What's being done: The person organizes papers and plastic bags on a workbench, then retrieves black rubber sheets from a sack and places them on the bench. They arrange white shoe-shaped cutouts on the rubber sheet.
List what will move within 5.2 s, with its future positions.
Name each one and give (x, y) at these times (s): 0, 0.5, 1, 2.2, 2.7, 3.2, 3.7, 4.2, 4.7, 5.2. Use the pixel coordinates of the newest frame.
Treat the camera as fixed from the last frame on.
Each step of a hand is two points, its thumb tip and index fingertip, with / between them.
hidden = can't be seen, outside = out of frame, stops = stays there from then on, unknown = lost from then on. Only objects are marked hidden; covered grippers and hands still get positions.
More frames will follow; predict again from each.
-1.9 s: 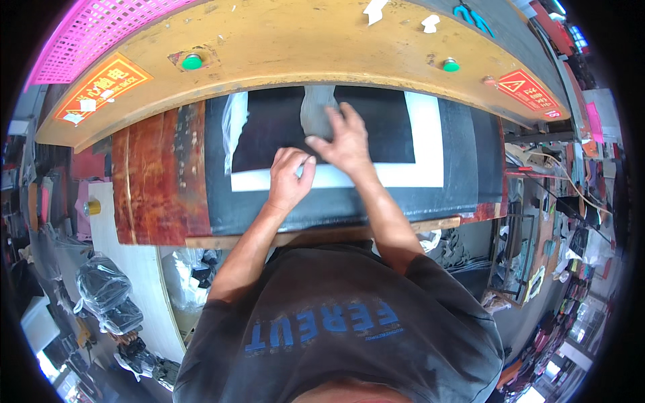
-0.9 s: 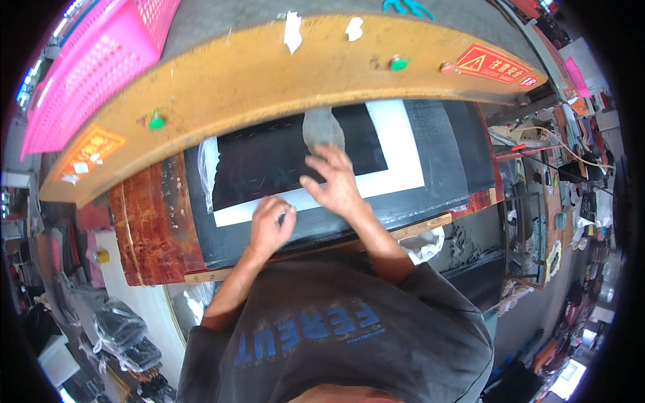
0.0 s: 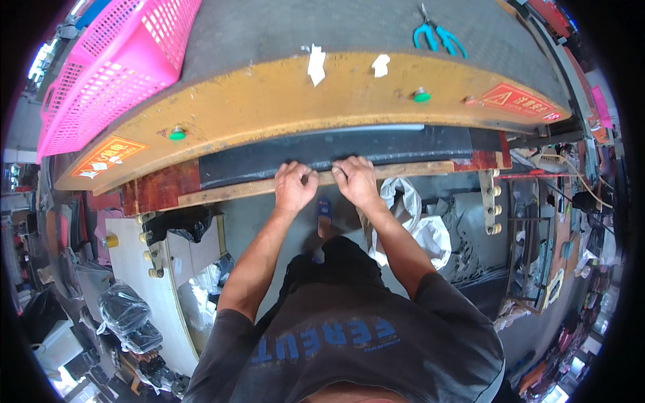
gray sole-shaped cutting die: (340, 134) (341, 130) (344, 168) (384, 191) (384, 191) (381, 186) (380, 185) (374, 186) (370, 186) (380, 161)
black rubber sheet: (300, 152) (300, 152) (310, 187) (319, 185) (310, 181) stops
sliding wooden press table with cutting mat: (317, 151) (324, 178) (329, 207) (329, 207) (329, 207) (329, 207) (329, 207) (329, 207) (329, 207) (336, 197)
left hand: (314, 174)/(308, 178) (321, 210)/(318, 212) (322, 247)/(319, 222) (318, 253)/(313, 230) (310, 250)/(309, 227) (376, 250)/(374, 228) (372, 249)/(372, 228) (358, 248)/(361, 227) (361, 250)/(363, 229) (355, 261)/(359, 246)
right hand: (336, 169)/(337, 163) (349, 199)/(351, 191) (332, 206)/(337, 183) (405, 235)/(414, 225) (399, 246)/(404, 239) (385, 233)/(405, 212) (382, 234)/(401, 215) (380, 235)/(397, 220) (379, 236)/(395, 221) (397, 223)/(412, 206)

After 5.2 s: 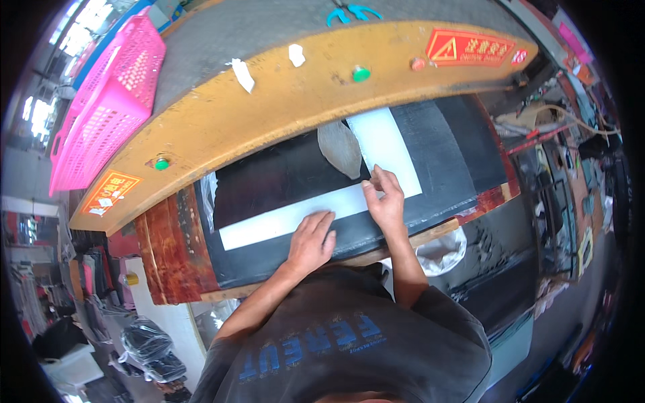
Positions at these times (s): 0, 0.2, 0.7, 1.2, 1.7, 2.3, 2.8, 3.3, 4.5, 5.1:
gray sole-shaped cutting die: (340, 147) (340, 147) (340, 147) (340, 147) (340, 147) (362, 159) (403, 177) (403, 187) stops
black rubber sheet: (282, 173) (282, 173) (282, 173) (282, 173) (282, 173) (290, 199) (294, 207) (293, 211) (286, 218) (284, 217)
sliding wooden press table with cutting mat: (328, 199) (316, 183) (317, 153) (310, 155) (327, 202) (318, 219) stops
stack of black shoe-shaped cutouts: hidden hidden hidden hidden hidden hidden hidden hidden (299, 175) (324, 240)
left hand: (332, 234)/(331, 215) (320, 221)/(319, 214) (306, 167)/(302, 166) (306, 165)/(303, 168) (322, 192)/(320, 190) (343, 260)/(341, 242) (334, 280)/(342, 279) (343, 264)/(349, 258) (325, 262)/(334, 261) (310, 259)/(323, 252)
right hand: (363, 184)/(375, 165) (353, 144)/(363, 123) (345, 106)/(362, 78) (343, 143)/(344, 133) (365, 145)/(372, 134) (374, 194)/(370, 164) (405, 208)/(405, 189) (371, 246)/(361, 224) (300, 164)/(297, 156) (343, 259)/(308, 238)

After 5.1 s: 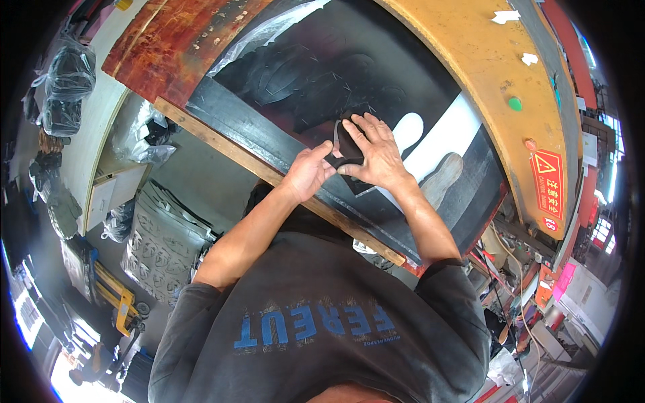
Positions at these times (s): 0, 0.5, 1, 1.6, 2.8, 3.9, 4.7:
black rubber sheet: (333, 86) (321, 81) (336, 70) (330, 77) (377, 54) stops
stack of black shoe-shaped cutouts: (353, 141) (478, 82) (311, 111) (461, 12) (382, 48) (339, 78) (386, 109)
left hand: (326, 140)/(338, 147) (324, 149)/(330, 157) (282, 118)/(293, 121) (303, 135)/(310, 145) (296, 47)/outside (320, 81)/(308, 68) (367, 127)/(368, 116)
right hand: (345, 170)/(346, 125) (501, 82)/(492, 71) (309, 130)/(302, 98) (459, 12)/(454, 13) (441, 53)/(433, 37) (373, 76)/(367, 75) (389, 134)/(374, 116)

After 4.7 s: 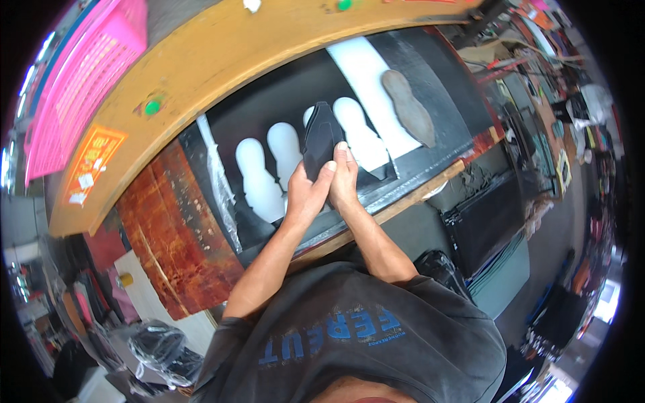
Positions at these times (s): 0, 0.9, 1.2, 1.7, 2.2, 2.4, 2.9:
sliding wooden press table with cutting mat: (307, 161) (307, 161) (307, 161) (307, 161) (307, 161) (307, 161) (296, 168)
stack of black shoe-shaped cutouts: (321, 139) (457, 169) (466, 193) (423, 154) (194, 242) (156, 279) (175, 271)
left hand: (331, 164)/(323, 155) (450, 163)/(436, 168) (455, 170)/(441, 184) (394, 128)/(400, 146) (195, 255)/(204, 259) (170, 265)/(166, 272) (238, 251)/(229, 250)
right hand: (344, 143)/(325, 147) (463, 187)/(448, 183) (472, 193)/(466, 197) (481, 188)/(476, 190) (431, 222)/(433, 224) (441, 224)/(440, 226) (455, 174)/(452, 175)

